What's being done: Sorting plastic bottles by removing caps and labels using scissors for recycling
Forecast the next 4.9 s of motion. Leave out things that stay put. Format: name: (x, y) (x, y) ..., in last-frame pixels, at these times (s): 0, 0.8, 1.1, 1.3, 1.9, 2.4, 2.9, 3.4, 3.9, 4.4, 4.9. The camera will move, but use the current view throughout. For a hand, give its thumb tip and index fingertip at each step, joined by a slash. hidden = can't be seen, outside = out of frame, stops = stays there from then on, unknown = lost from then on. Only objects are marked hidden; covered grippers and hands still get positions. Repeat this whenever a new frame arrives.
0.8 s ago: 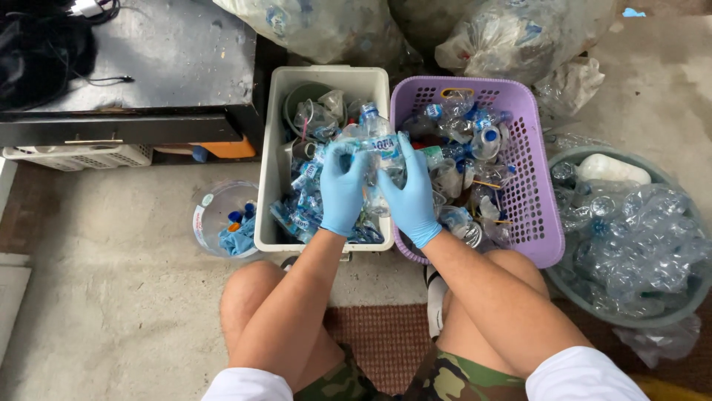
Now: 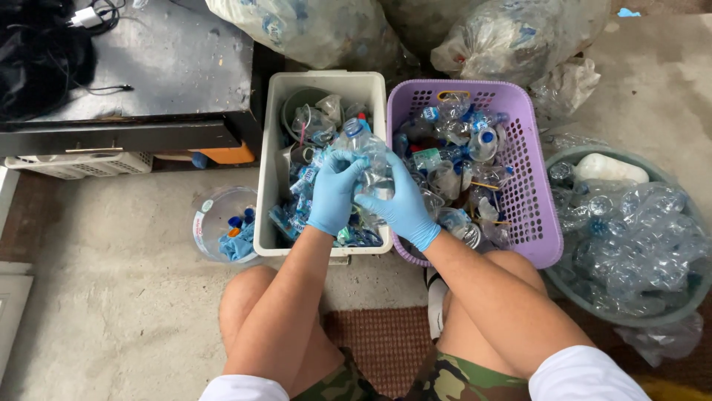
clear plastic bottle with blue neck ring: (369, 162) (381, 156) (387, 152) (385, 153) (379, 149) (394, 147) (567, 146) (702, 228) (686, 231) hidden hidden
blue plastic bottle label: (358, 165) (361, 169) (361, 160) (361, 169) (353, 165) (327, 150) hidden hidden hidden hidden hidden
left hand: (367, 157)/(354, 160) (365, 152)/(352, 143) (359, 152)/(359, 142) (384, 169)/(365, 150) (372, 162)/(358, 147) (335, 160)/(324, 142) (374, 174)/(376, 159) (404, 187)/(413, 178) (405, 191)/(414, 180) (411, 203)/(420, 188) (402, 247)/(408, 228)
right hand: (356, 196)/(379, 150) (355, 193)/(379, 146) (352, 183)/(368, 156) (362, 186)/(378, 160) (365, 181)/(376, 158) (385, 163)/(391, 146) (567, 151)/(567, 150) (699, 226)/(701, 227) (686, 222)/outside (689, 190)/outside (490, 174)/(497, 162)

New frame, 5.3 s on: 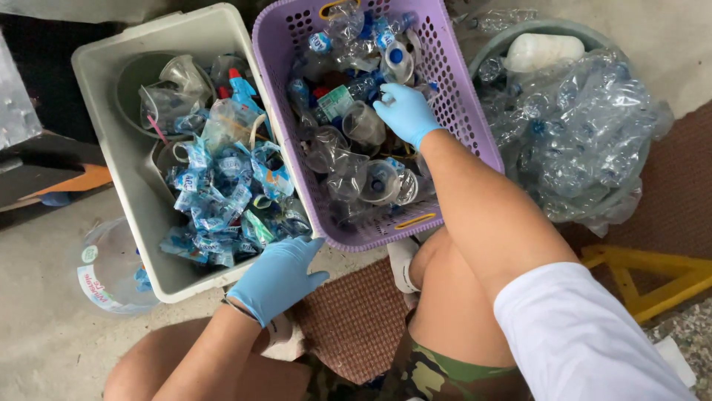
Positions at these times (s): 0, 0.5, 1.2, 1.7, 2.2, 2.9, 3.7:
blue-capped bottle with green label: (345, 97) (345, 97) (348, 98) (305, 109) (217, 272) (127, 234) (128, 225)
dark-handled scissors: (291, 223) (291, 223) (291, 223) hidden hidden (283, 223) (269, 215)
left hand: (326, 277)/(322, 243) (312, 288)/(308, 251) (316, 281)/(308, 248) (249, 195)/(238, 170) (164, 248)/(194, 203) (121, 216)/(74, 200) (107, 215)/(87, 206)
right hand: (374, 106)/(380, 89) (342, 101)/(348, 82) (363, 98)/(352, 88) (334, 97)/(288, 100) (205, 264)/(151, 259) (283, 226)/(281, 216) (284, 228)/(278, 204)

